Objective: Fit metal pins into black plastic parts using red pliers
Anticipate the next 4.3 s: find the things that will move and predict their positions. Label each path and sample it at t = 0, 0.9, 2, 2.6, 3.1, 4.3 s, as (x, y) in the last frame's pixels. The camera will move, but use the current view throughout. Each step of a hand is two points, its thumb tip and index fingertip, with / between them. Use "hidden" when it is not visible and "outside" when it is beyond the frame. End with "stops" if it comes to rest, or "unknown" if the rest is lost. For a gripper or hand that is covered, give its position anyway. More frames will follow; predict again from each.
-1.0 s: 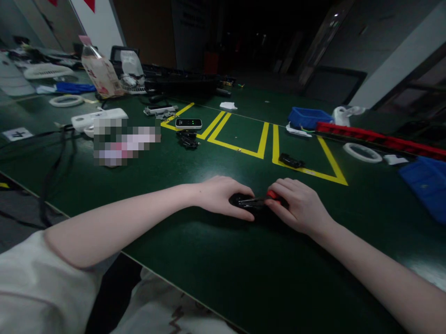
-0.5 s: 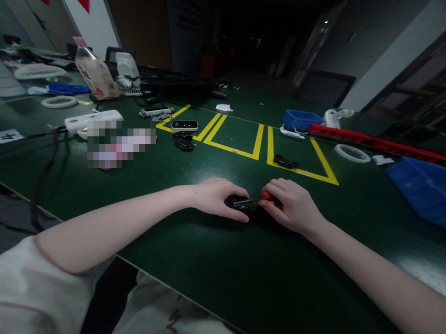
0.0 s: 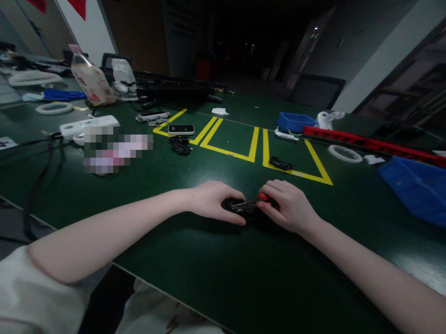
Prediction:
red-handled needle-nose pliers: (262, 199) (263, 197) (262, 202) (264, 200) (266, 207) (270, 211)
black plastic part: (238, 206) (239, 205) (239, 206) (239, 206) (238, 212) (236, 220)
left hand: (246, 224)/(244, 211) (247, 224)/(240, 212) (250, 224)/(242, 211) (248, 225)/(239, 212) (252, 232)/(243, 223) (257, 246)/(234, 222)
right hand: (255, 200)/(262, 201) (258, 198)/(262, 200) (254, 199)/(259, 197) (255, 197)/(257, 192) (263, 189)/(261, 207) (269, 197)/(269, 211)

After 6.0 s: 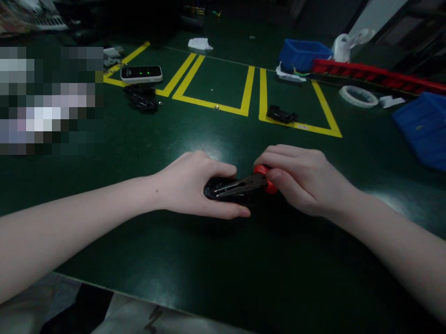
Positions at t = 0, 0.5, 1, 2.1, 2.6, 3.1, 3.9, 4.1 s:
red-handled needle-nose pliers: (265, 179) (296, 150) (299, 149) (304, 157) (304, 148) (291, 169) (298, 168) (315, 167)
black plastic part: (224, 190) (225, 176) (223, 171) (222, 175) stops
left hand: (247, 213)/(218, 195) (243, 199)/(248, 177) (234, 190)/(241, 167) unknown
right hand: (263, 170)/(260, 179) (315, 117)/(273, 155) (266, 166)/(276, 138) (308, 159)/(294, 153) (336, 154)/(292, 152) (299, 200)/(342, 136) (306, 198)/(321, 145) (320, 195)/(342, 142)

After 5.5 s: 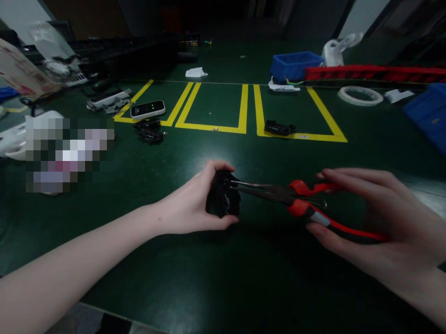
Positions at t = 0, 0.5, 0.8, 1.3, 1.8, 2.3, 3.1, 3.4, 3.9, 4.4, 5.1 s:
red-handled needle-nose pliers: (300, 199) (303, 197) (306, 191) (304, 194) (294, 208) (290, 207) (289, 207) (286, 206) (287, 212) (281, 211) (282, 211)
black plastic part: (224, 194) (227, 183) (229, 177) (230, 195) (225, 198) (225, 199) (225, 198) (226, 197) (227, 205) stops
left hand: (237, 221)/(234, 171) (241, 210)/(228, 159) (235, 197)/(228, 157) (242, 211)/(240, 172) (236, 217)/(250, 187) (239, 219)/(249, 187) (241, 218)/(250, 190) (241, 220)/(250, 189) (239, 228)/(251, 200) (238, 231)/(250, 203) (236, 235)/(251, 208)
right hand: (304, 217)/(322, 171) (305, 213)/(324, 170) (309, 208)/(326, 167) (309, 212)/(327, 164) (304, 224)/(303, 184) (297, 220)/(300, 184) (295, 221)/(298, 192) (298, 224)/(297, 175) (298, 230)/(290, 194) (293, 229)/(287, 194) (292, 226)/(290, 190)

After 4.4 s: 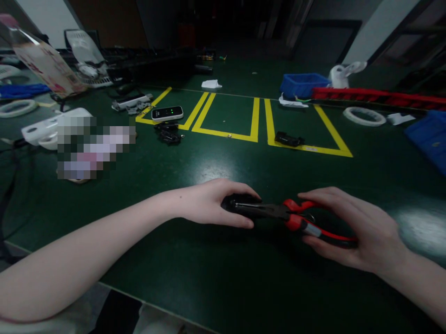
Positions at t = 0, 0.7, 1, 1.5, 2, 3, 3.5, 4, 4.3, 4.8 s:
left hand: (254, 228)/(264, 205) (253, 232)/(264, 209) (253, 234)/(262, 211) (251, 239)/(262, 215) (253, 233)/(261, 212) (254, 235)/(267, 210) (255, 235)/(269, 210) (253, 238)/(271, 210) (252, 235)/(268, 209) (251, 234)/(265, 211)

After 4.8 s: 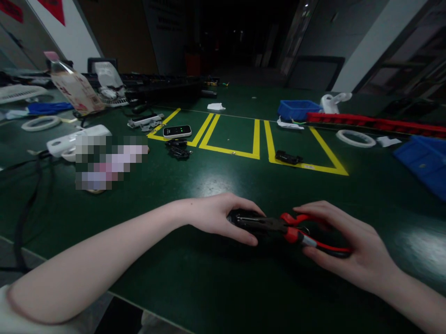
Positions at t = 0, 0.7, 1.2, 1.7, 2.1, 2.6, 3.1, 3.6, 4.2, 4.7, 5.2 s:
red-handled needle-nose pliers: (291, 227) (292, 226) (296, 222) (294, 225) (295, 223) (301, 223) (301, 222) (298, 223) (298, 220) (294, 221) (291, 221)
left hand: (258, 246)/(270, 225) (260, 243)/(267, 224) (259, 240)/(268, 216) (259, 241)/(270, 219) (264, 242)/(272, 219) (264, 239)/(272, 216) (264, 236)/(273, 211) (265, 237)/(274, 212) (267, 235)/(273, 216) stops
right hand: (301, 243)/(295, 212) (302, 242)/(297, 211) (306, 237)/(302, 205) (304, 242)/(300, 210) (302, 241)/(298, 209) (310, 237)/(308, 204) (310, 237)/(306, 206) (309, 237)/(303, 207) (309, 233)/(303, 204) (303, 235)/(296, 207) (301, 235)/(294, 210)

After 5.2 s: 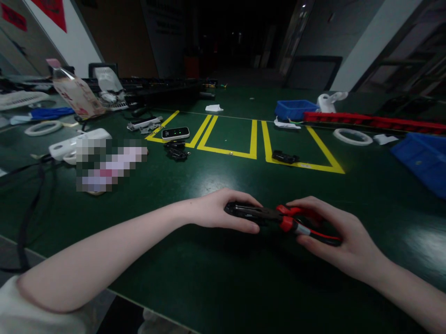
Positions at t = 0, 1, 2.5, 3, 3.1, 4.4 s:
left hand: (260, 234)/(267, 216) (258, 234)/(266, 215) (257, 230)/(265, 211) stops

